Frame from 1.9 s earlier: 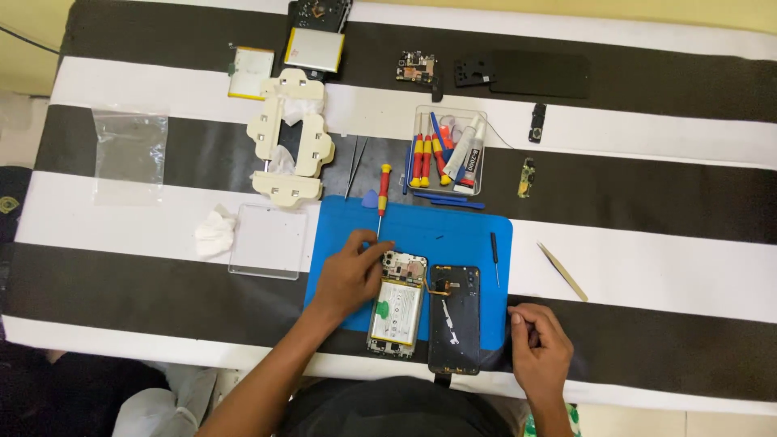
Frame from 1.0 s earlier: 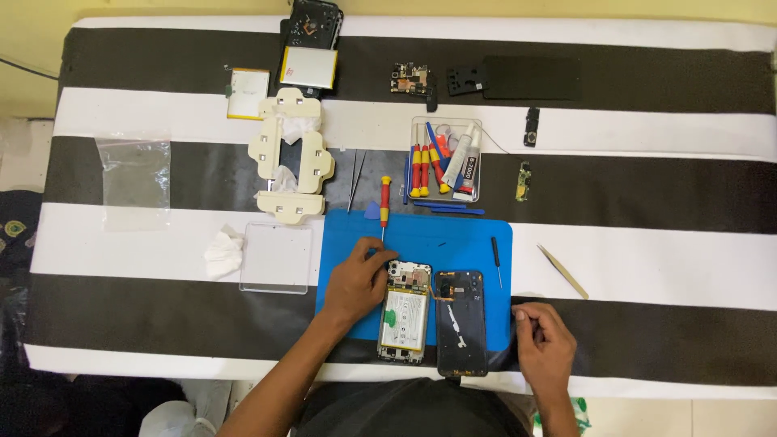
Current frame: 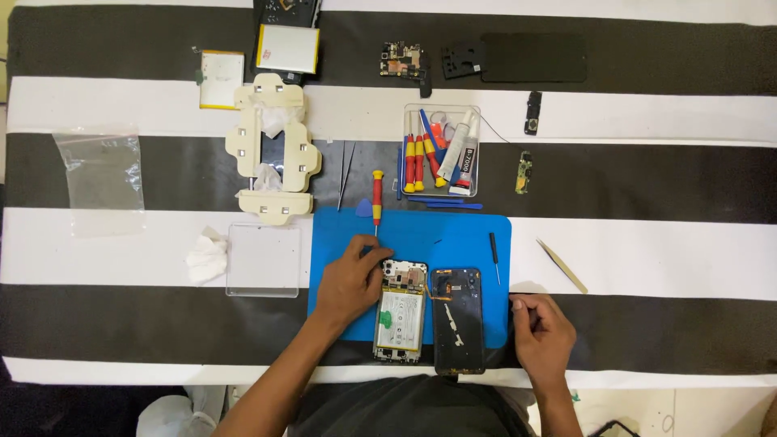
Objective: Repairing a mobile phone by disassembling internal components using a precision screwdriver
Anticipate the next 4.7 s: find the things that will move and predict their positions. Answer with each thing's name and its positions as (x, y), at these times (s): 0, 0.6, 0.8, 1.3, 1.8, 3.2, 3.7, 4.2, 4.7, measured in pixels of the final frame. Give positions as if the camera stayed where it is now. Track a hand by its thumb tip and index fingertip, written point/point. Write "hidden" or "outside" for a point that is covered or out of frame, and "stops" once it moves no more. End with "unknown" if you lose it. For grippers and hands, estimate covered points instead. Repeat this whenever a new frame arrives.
thin silver metal bracket: (453, 324) (454, 325) (454, 322) (455, 325) (459, 323) (408, 292) stops
left hand: (379, 265)/(389, 252) (377, 266)/(388, 254) (377, 266)/(389, 253) (377, 266)/(388, 253) (409, 302)/(422, 284) (390, 300)/(393, 282) (385, 296)/(389, 282) stops
right hand: (519, 303)/(512, 301) (458, 352)/(467, 333) (458, 349)/(466, 338) (466, 345)/(470, 340) (477, 336)/(469, 347) (426, 303)/(427, 290) (432, 304)/(433, 290) (432, 303)/(431, 289) (427, 300)/(428, 289)

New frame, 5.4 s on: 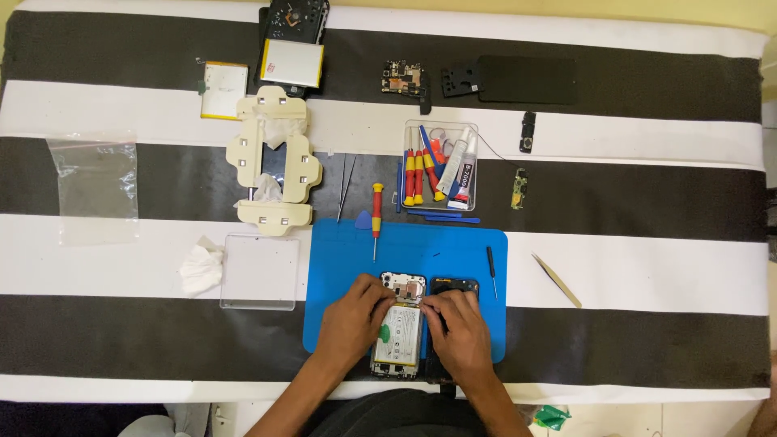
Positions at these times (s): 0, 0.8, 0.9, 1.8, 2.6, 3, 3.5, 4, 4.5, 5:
red and yellow precision screwdriver: (376, 216) (376, 216) (376, 216) (376, 216) (376, 216) (376, 216) (376, 216) (401, 269) (474, 363) (488, 335)
small black screwdriver: (492, 268) (492, 259) (492, 264) (489, 325) (489, 325) (476, 312) (479, 300) stops
left hand: (393, 300)/(390, 298) (400, 307)/(401, 302) (393, 311)/(396, 306) (385, 310)/(394, 304) (381, 308)/(391, 302) (379, 310)/(388, 303) (381, 262)/(366, 258) (369, 317)/(375, 314) (434, 368)/(433, 360) (409, 328)/(411, 304)
right hand: (424, 308)/(425, 300) (489, 265)/(492, 242) (496, 274)/(495, 248) (529, 295)/(541, 279) (548, 285)/(553, 280) (485, 300)/(485, 291) (486, 292)/(487, 282) (495, 339)/(505, 310) (483, 362)/(504, 340) (498, 333)/(515, 313)

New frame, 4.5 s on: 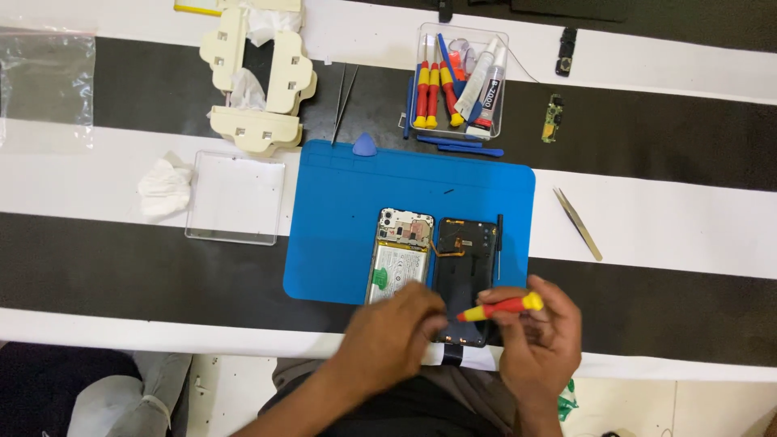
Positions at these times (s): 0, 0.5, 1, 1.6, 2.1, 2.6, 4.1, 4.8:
red and yellow precision screwdriver: (490, 311) (507, 283) (502, 285) (502, 286) (505, 289) (500, 284) (491, 284) (506, 278)
left hand: (439, 315)/(439, 306) (410, 268)/(415, 238) (414, 270)/(416, 236) (417, 278)/(420, 245) (419, 279)/(420, 236) (410, 272)/(414, 247) (420, 280)/(424, 270) (407, 260)/(410, 244)
right hand: (503, 307)/(533, 279) (522, 277)/(545, 252) (508, 283)/(536, 255) (509, 284)/(537, 251) (510, 287)/(540, 258) (506, 280)/(536, 250) (497, 282)/(524, 253) (518, 272)/(546, 246)

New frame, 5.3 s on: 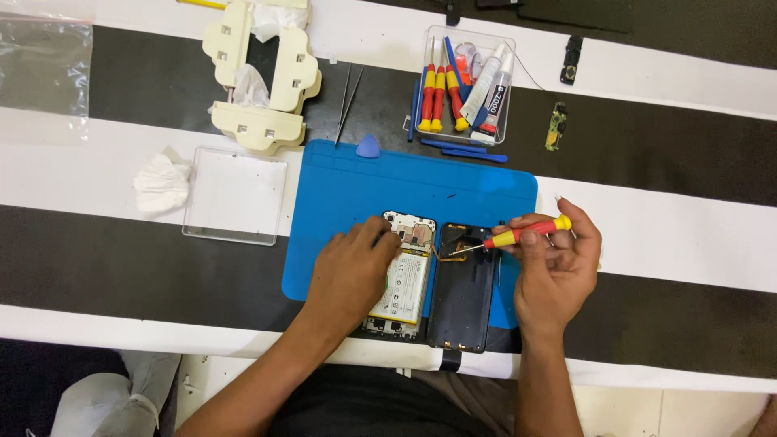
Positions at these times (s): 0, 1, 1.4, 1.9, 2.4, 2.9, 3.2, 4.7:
red and yellow precision screwdriver: (516, 235) (491, 228) (486, 226) (486, 226) (486, 227) (487, 229) (488, 229) (463, 245)
thin silver metal bracket: (414, 249) (414, 272) stops
left hand: (394, 248)/(393, 247) (404, 277)/(400, 271) (404, 278)/(405, 271) (407, 266)/(406, 263) (407, 264)/(409, 260) stops
right hand: (531, 230)/(566, 201) (501, 224)/(530, 197) (497, 223)/(525, 195) (495, 222)/(523, 195) (495, 222)/(522, 196) (496, 223)/(523, 198) (498, 224)/(527, 200) (465, 245)/(484, 219)

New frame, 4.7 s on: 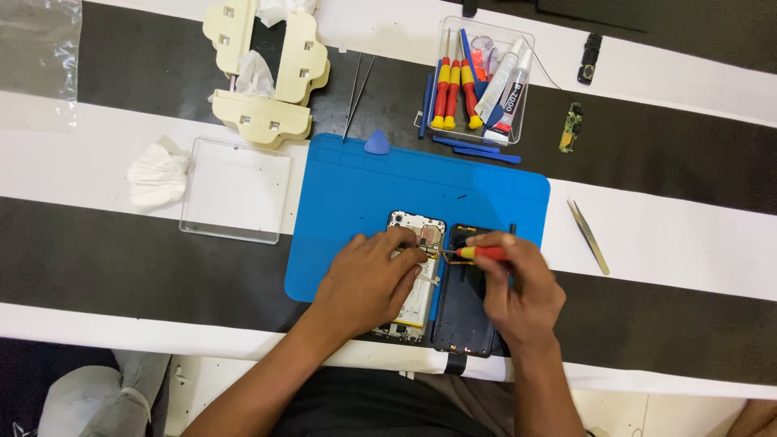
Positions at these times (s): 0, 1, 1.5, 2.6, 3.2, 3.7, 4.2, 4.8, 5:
red and yellow precision screwdriver: (480, 252) (448, 258) (449, 256) (457, 250) (450, 252) (453, 252) (457, 250) (453, 253) (450, 257)
right hand: (481, 253)/(504, 227) (446, 266)/(443, 249) (453, 258)/(434, 247) (452, 258)/(451, 238) (458, 254)/(438, 241) (449, 268)/(454, 241) (453, 254)/(453, 239) (463, 255)/(451, 246) (454, 258)/(443, 247)

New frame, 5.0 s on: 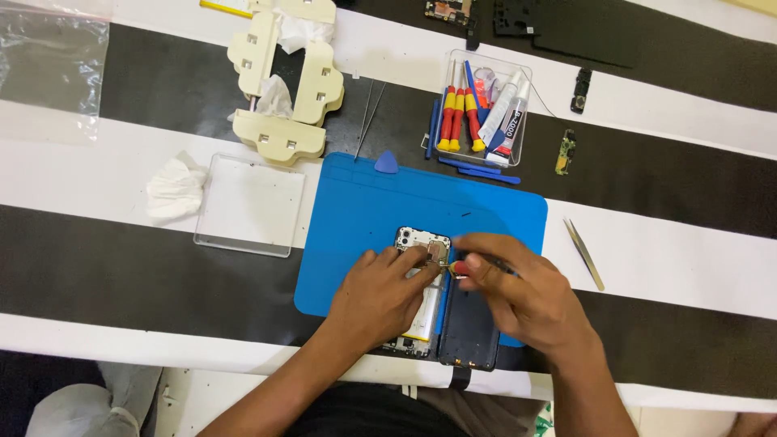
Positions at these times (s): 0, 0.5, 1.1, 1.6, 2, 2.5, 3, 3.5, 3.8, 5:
red and yellow precision screwdriver: (461, 268) (460, 267) (585, 293) (556, 271) stops
thin silver metal bracket: (429, 286) (429, 283) (424, 285) (423, 284) (420, 285) (418, 280) (417, 267) (417, 268) (418, 264) (416, 261)
left hand: (424, 281)/(439, 268) (423, 279)/(441, 266) (399, 290)/(395, 275) (395, 290)/(396, 277) (393, 284)/(391, 280) (395, 270)/(387, 264) (396, 260)/(390, 255) (397, 267)/(392, 259) (394, 266)/(392, 257) (399, 266)/(398, 257)
right hand: (467, 269)/(459, 258) (464, 268)/(457, 266) (602, 290)/(632, 278) (506, 298)/(504, 287) (445, 303)/(450, 291) (439, 295)/(447, 283) (437, 282)/(442, 264) (432, 286)/(439, 267) (436, 278)/(442, 268) (431, 269)/(434, 259)

